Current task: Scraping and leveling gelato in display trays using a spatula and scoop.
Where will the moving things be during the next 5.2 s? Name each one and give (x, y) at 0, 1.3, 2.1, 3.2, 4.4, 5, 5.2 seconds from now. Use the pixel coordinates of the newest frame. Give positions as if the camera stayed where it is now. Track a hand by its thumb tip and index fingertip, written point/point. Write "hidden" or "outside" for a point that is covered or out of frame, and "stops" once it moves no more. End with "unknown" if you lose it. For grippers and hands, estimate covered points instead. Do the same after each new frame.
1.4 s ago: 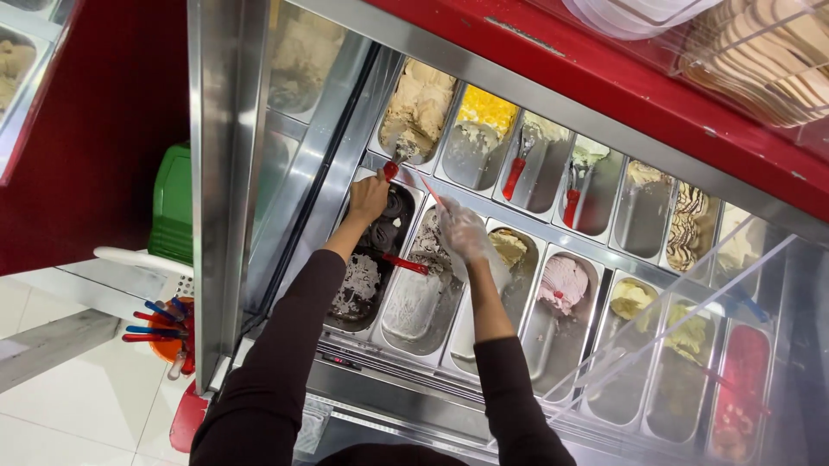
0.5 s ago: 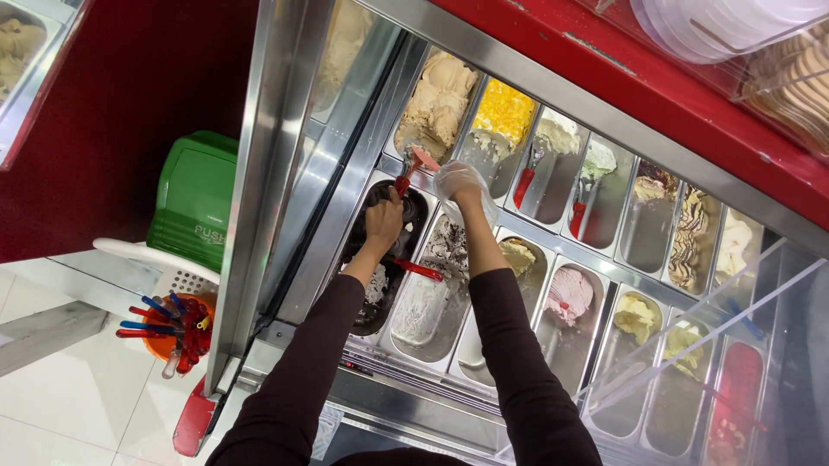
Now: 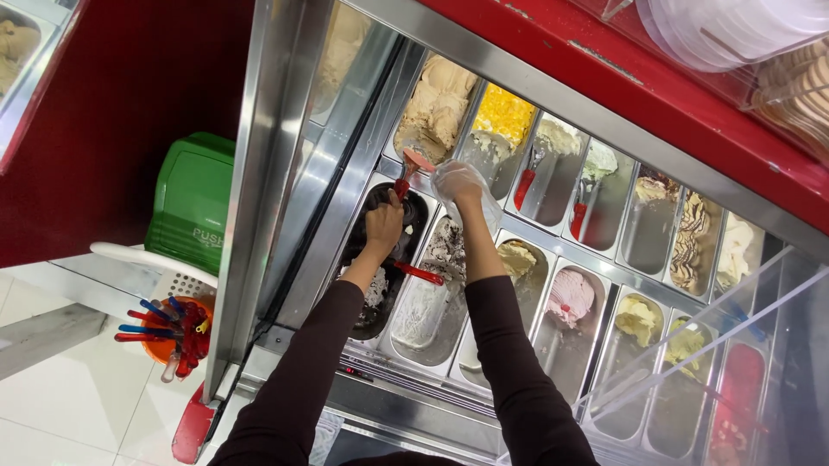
pink silicone spatula: (426, 166) (413, 173) (431, 165) (419, 143) (440, 144) (439, 136) (443, 132)
red-handled metal gelato scoop: (403, 185) (384, 186) (364, 255) (358, 272) (354, 275) (362, 275) (365, 275)
left hand: (398, 207)/(389, 192) (373, 190)/(387, 197) (342, 272)/(357, 287) (334, 304)/(359, 300) (333, 308)/(357, 301) (340, 307)/(361, 315) (346, 308)/(367, 305)
right hand: (438, 176)/(445, 177) (417, 189)/(433, 200) (433, 159)/(437, 164) (439, 137)/(441, 134) (431, 144)/(463, 134) (446, 129)/(463, 120) (464, 112)/(473, 114)

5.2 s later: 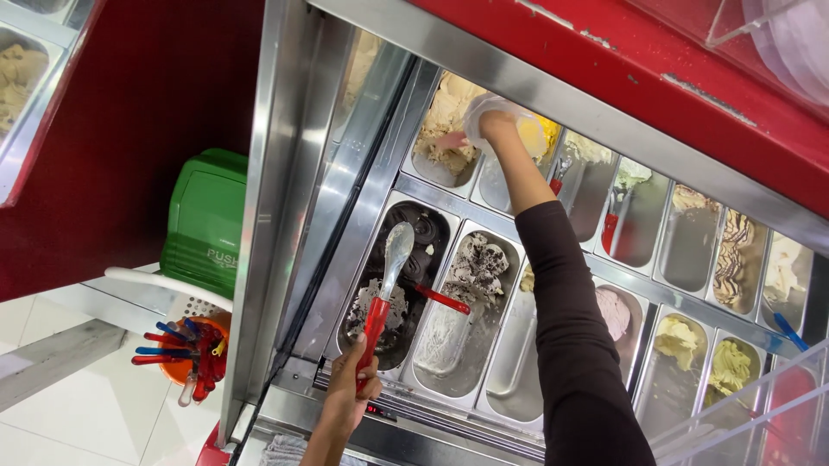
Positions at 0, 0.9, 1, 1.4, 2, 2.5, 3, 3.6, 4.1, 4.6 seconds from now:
pink silicone spatula: (459, 140) (486, 144) (481, 148) (493, 163) (511, 137) (505, 129) (511, 145) (518, 150) (502, 145) (530, 141)
red-handled metal gelato scoop: (381, 302) (388, 324) (383, 327) (390, 335) (401, 327) (396, 319) (398, 321) (399, 315) (399, 319) (386, 322)
left hand: (362, 339)/(383, 333) (362, 370)/(386, 358) (359, 374)/(382, 362) (367, 379)/(389, 372) (377, 369)/(389, 396) (375, 362)/(391, 377) (376, 361)/(389, 383) (378, 357)/(394, 371) (379, 359)/(392, 384) (373, 364)/(379, 368)
right hand: (481, 120)/(490, 120) (505, 143)/(518, 156) (496, 149)/(506, 161) (507, 172)/(506, 169) (529, 150)/(529, 156) (519, 135)/(522, 145) (527, 149)/(530, 155) (535, 151)/(536, 163) (514, 149)/(516, 154) (546, 166)/(546, 164)

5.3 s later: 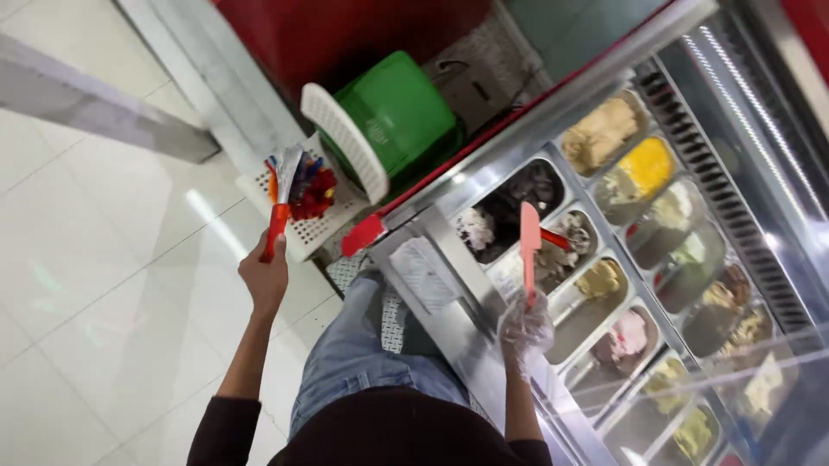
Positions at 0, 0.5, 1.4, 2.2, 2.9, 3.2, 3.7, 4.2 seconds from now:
pink silicone spatula: (528, 256) (531, 276) (518, 279) (594, 311) (653, 375) (647, 420) outside outside
clear sliding display case door: (712, 421) (712, 421) (712, 421) (712, 421) outside (682, 454) (563, 268) (608, 305)
left hand: (286, 243)/(273, 238) (296, 220)/(287, 219) (287, 225)/(290, 234) (557, 320)/(558, 322) (598, 394)/(604, 382) (588, 372)/(585, 359) (483, 218)/(484, 214) (581, 323)/(560, 292)
right hand: (527, 294)/(527, 297) (522, 314)/(528, 304) (511, 313)/(517, 309) (580, 344)/(575, 343) (624, 405)/(621, 398) (620, 444)/(616, 439) outside outside

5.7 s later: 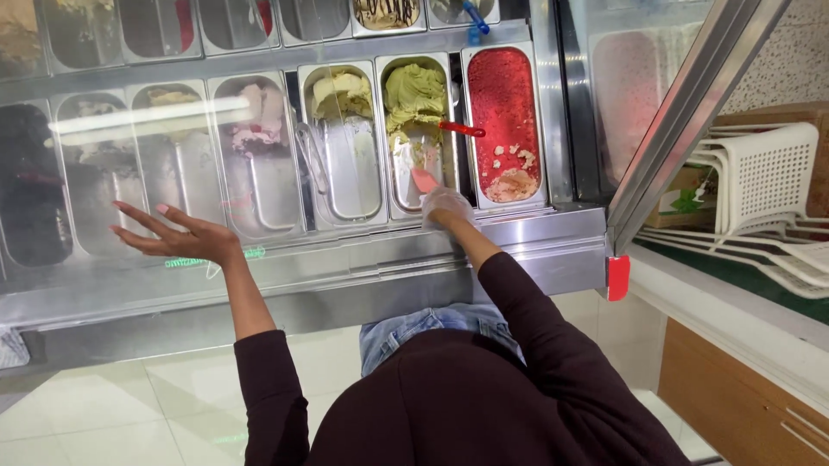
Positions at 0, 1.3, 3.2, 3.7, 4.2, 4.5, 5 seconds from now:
pink silicone spatula: (430, 188) (427, 183) (405, 172) (389, 172) (402, 162) (399, 160) (412, 152)
right hand: (432, 204)/(442, 200) (436, 180)/(441, 190) (435, 189)/(423, 183) (382, 183)/(378, 185) (421, 156)/(423, 162) (407, 166)/(405, 170) (421, 154)/(440, 167)

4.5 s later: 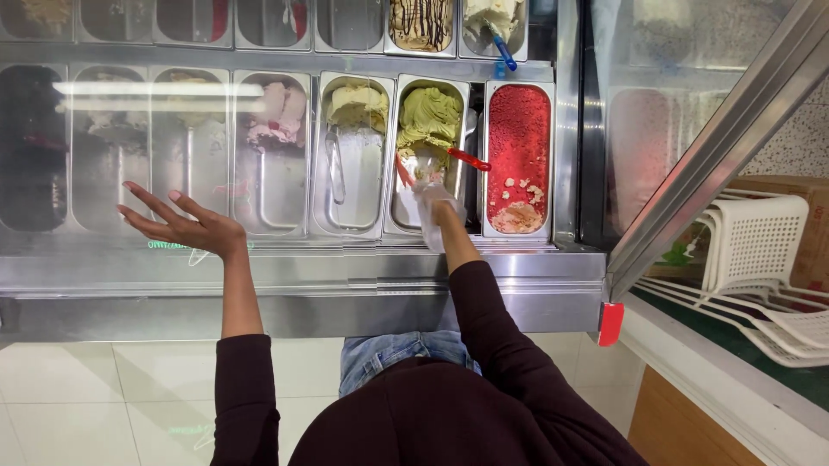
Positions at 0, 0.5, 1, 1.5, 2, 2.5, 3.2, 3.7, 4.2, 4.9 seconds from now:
pink silicone spatula: (407, 177) (421, 172) (410, 176) (412, 177) (403, 179) (419, 178) (437, 193) (436, 162) hidden hidden
left hand: (170, 195)/(130, 185) (167, 189)/(124, 180) (170, 199)/(129, 189) (169, 201)/(128, 191) (170, 196)/(129, 186) (175, 197)/(133, 187) (180, 191)/(140, 182) (187, 191)/(145, 183) stops
right hand: (414, 185)/(411, 188) (430, 175)/(447, 191) (418, 180)/(423, 180) (423, 186)/(427, 193) (405, 196)/(402, 204) (421, 189)/(423, 196) (438, 204)/(445, 203) (463, 149)/(457, 146) (462, 178)/(464, 171) (481, 173)/(483, 159)

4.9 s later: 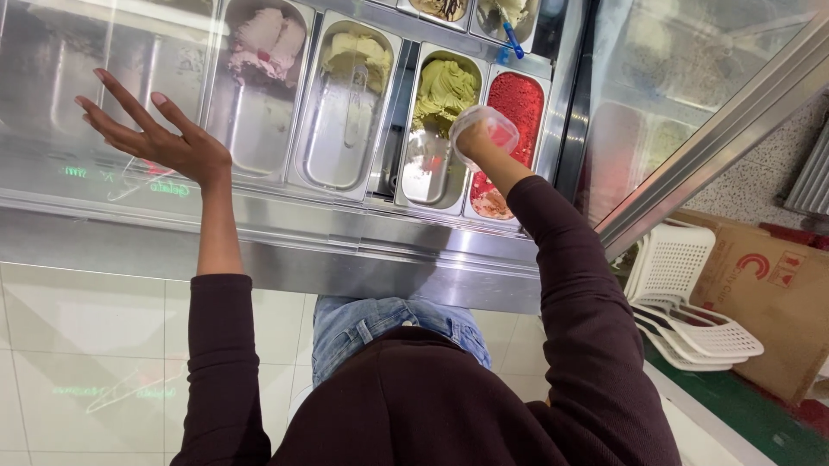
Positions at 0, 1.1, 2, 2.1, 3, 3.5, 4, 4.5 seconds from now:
left hand: (158, 102)/(105, 80) (147, 100)/(94, 79) (156, 98)/(105, 79) (155, 97)/(103, 78) (150, 100)/(99, 82) (155, 97)/(103, 78) (145, 73)/(90, 48) (149, 76)/(93, 53)
right hand: (468, 154)/(472, 141) (456, 156)/(464, 153) (468, 171)/(471, 167) (469, 171)/(472, 167) (453, 159)/(460, 155) (449, 167)/(443, 142) (430, 147)/(440, 136) (461, 160)/(458, 144)

